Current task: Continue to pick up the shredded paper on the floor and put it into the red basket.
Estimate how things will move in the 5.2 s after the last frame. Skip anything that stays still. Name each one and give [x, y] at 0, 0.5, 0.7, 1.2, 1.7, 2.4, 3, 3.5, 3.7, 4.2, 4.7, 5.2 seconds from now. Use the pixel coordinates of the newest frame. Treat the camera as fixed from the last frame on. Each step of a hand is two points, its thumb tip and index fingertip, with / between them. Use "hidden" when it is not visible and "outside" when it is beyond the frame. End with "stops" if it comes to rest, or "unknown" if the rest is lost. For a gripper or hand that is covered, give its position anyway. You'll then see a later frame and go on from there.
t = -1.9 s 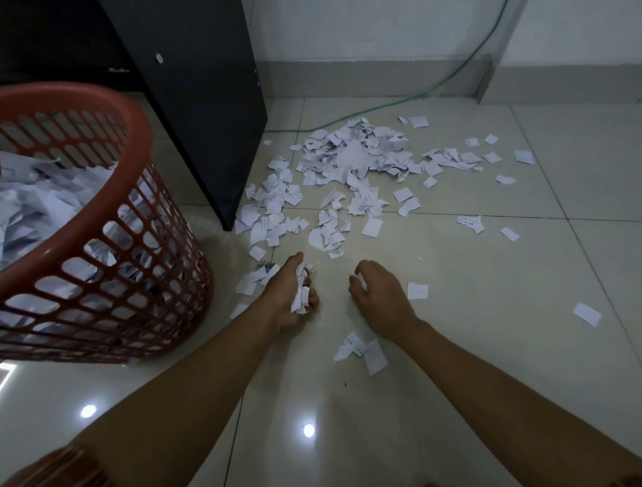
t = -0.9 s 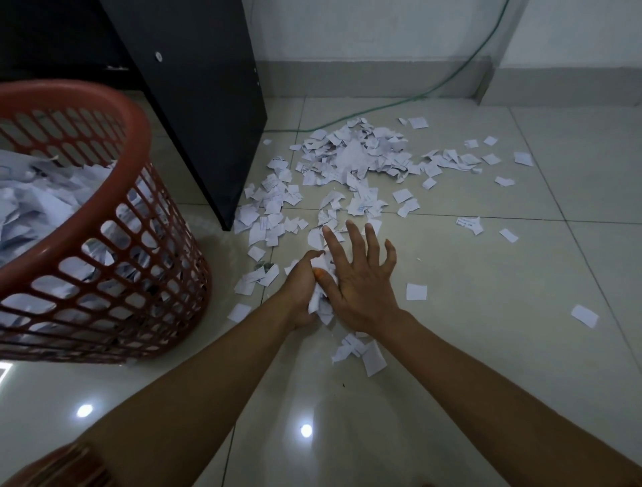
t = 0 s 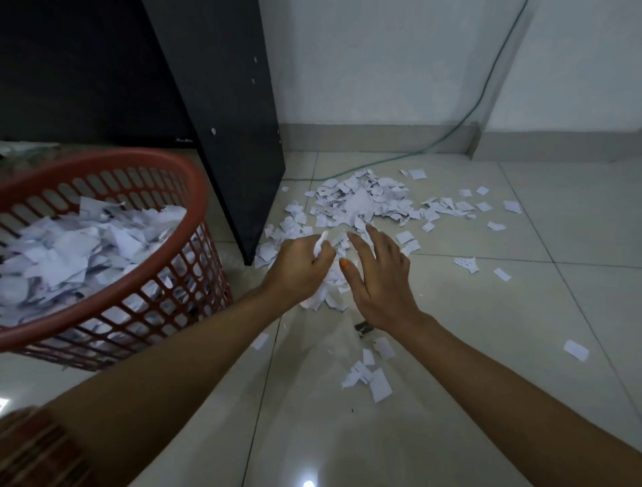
handful of white paper scraps: [321, 249] [245, 158] [149, 170] hidden hidden hidden hidden hidden hidden hidden hidden hidden
handful of white paper scraps: hidden hidden hidden hidden hidden [340, 256] [336, 267] [336, 273] [330, 276] [320, 293] [316, 301] [318, 314]
left hand: [327, 241]/[320, 266] [265, 150]/[253, 176] [160, 161]/[150, 178] [144, 189]/[133, 161] [212, 157]/[208, 174] [298, 290]/[294, 273] [314, 301]/[303, 239] [325, 289]/[315, 257] [315, 288]/[319, 256] [307, 317]/[298, 277] [295, 308]/[296, 296] [300, 313]/[302, 310]
right hand: [346, 258]/[349, 234] [271, 176]/[270, 158] [229, 173]/[227, 154] [228, 217]/[232, 198] [259, 229]/[262, 212] [327, 293]/[323, 267] [343, 282]/[342, 260] [354, 265]/[354, 244] [341, 274]/[333, 262] [331, 302]/[328, 268] [323, 323]/[315, 284] [342, 306]/[332, 306]

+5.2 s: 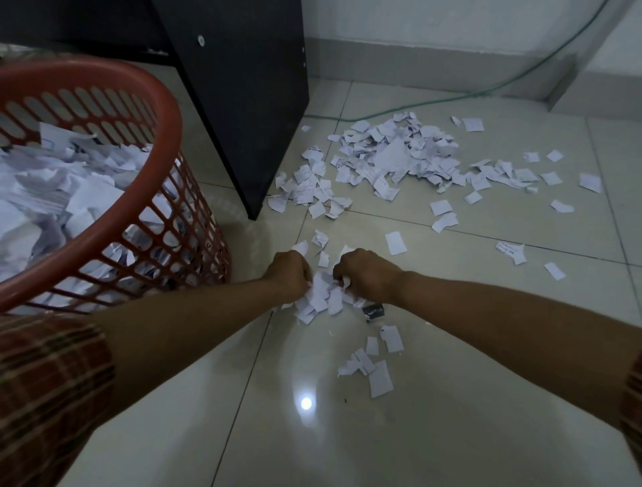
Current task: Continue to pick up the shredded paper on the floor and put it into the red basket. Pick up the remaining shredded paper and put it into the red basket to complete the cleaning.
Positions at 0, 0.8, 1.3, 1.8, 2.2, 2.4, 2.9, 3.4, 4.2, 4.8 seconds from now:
handful of white paper scraps: [324, 288] [358, 293] [353, 264] [314, 139] [161, 78] [93, 108] hidden hidden hidden hidden
handful of white and dark printed paper scraps: hidden hidden [361, 332] [361, 332] [361, 332] [361, 332] [361, 332] [361, 332] [362, 335] [353, 311]
left hand: [303, 284]/[306, 281] [340, 309]/[341, 297] [338, 284]/[340, 277] [292, 161]/[296, 144] [125, 117]/[133, 96] [70, 155]/[82, 122] [9, 133]/[25, 102] [155, 105]/[166, 109] [326, 321]/[328, 308] [303, 319]/[281, 283]
right hand: [352, 284]/[341, 281] [388, 276]/[376, 275] [380, 252]/[367, 251] [332, 151]/[331, 149] [155, 63]/[153, 55] [66, 106]/[69, 102] [21, 130]/[46, 141] [162, 128]/[198, 138] [357, 380]/[365, 381] [380, 323]/[375, 312]

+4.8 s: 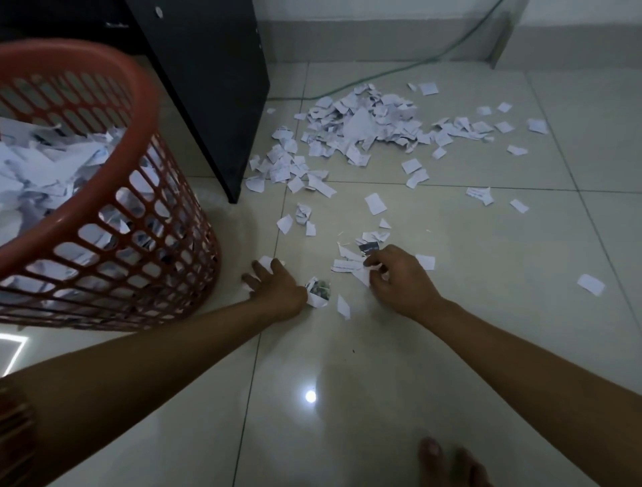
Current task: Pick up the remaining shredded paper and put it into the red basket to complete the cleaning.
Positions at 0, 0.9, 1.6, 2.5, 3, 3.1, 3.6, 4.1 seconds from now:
handful of white and dark printed paper scraps: [346, 275] [342, 276] [352, 275] [379, 263] [372, 260] [369, 258] [317, 149] [85, 78]
left hand: [300, 286]/[273, 257] [325, 293]/[315, 254] [372, 301]/[328, 245] [387, 276]/[371, 267] [356, 273]/[356, 284] [350, 268]/[351, 278] [295, 145]/[299, 150] outside
right hand: [374, 276]/[368, 266] [345, 280]/[370, 224] [370, 271]/[366, 271] [406, 253]/[403, 250] [401, 241]/[397, 237] [400, 233]/[397, 227] [338, 123]/[337, 120] [74, 34]/[74, 36]

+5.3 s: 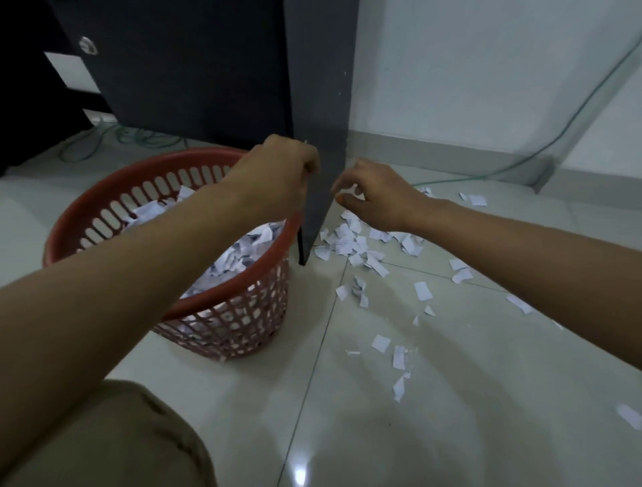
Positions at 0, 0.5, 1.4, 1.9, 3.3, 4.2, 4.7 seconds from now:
handful of white paper scraps: [350, 242] [350, 242] [344, 253] [392, 316] [397, 306] [393, 292] [380, 300]
left hand: [298, 173]/[314, 171] [354, 251]/[354, 244] [336, 291]/[329, 282] [333, 311]/[335, 293] [410, 321]/[395, 285] [388, 323]/[386, 317] [371, 307]/[366, 310]
right hand: [339, 194]/[334, 190] [376, 246]/[369, 237] [330, 261]/[325, 247] [386, 321]/[367, 313] [401, 268]/[395, 255] [408, 317]/[397, 266] [388, 310]/[383, 291]

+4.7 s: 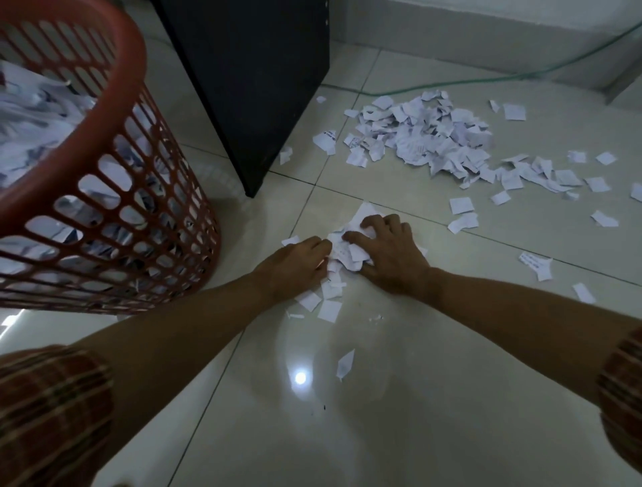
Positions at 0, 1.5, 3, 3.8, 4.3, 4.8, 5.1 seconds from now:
handful of white paper scraps: [348, 247] [217, 33] hidden hidden hidden hidden hidden
left hand: [325, 260]/[320, 263] outside/[113, 9] outside [318, 156]/[341, 127] [341, 279]/[356, 244] [305, 281]/[313, 249] [286, 289]/[300, 245]
right hand: [351, 262]/[350, 237] [254, 44]/[275, 66] [23, 112]/[10, 46] [333, 201]/[342, 161] [340, 351]/[341, 296] [379, 293]/[386, 259] [304, 350]/[304, 302]

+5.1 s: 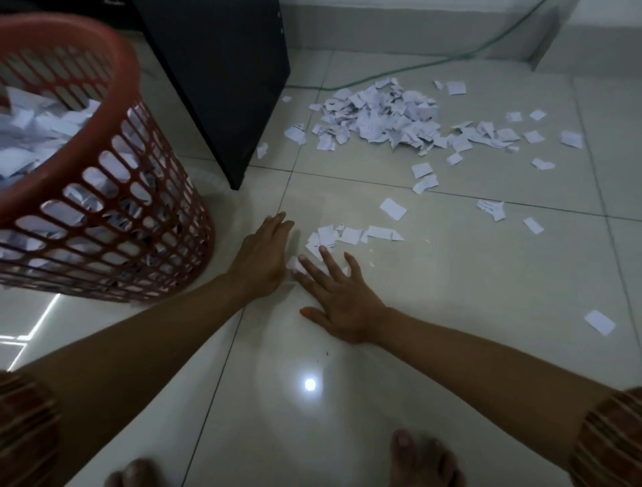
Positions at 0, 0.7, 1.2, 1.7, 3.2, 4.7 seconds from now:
small pile of white paper scraps: [326, 246] [374, 209] [380, 213] [380, 213] [372, 201] [369, 207]
left hand: [280, 259]/[287, 219] [309, 279]/[295, 246] [380, 263]/[361, 225] [380, 237]/[364, 207] [308, 251]/[278, 228] [358, 166]/[338, 139]
right hand: [303, 307]/[297, 268] [342, 251]/[341, 217] [435, 281]/[449, 246] [517, 267]/[571, 268] [345, 250]/[347, 214] [373, 118]/[397, 95]

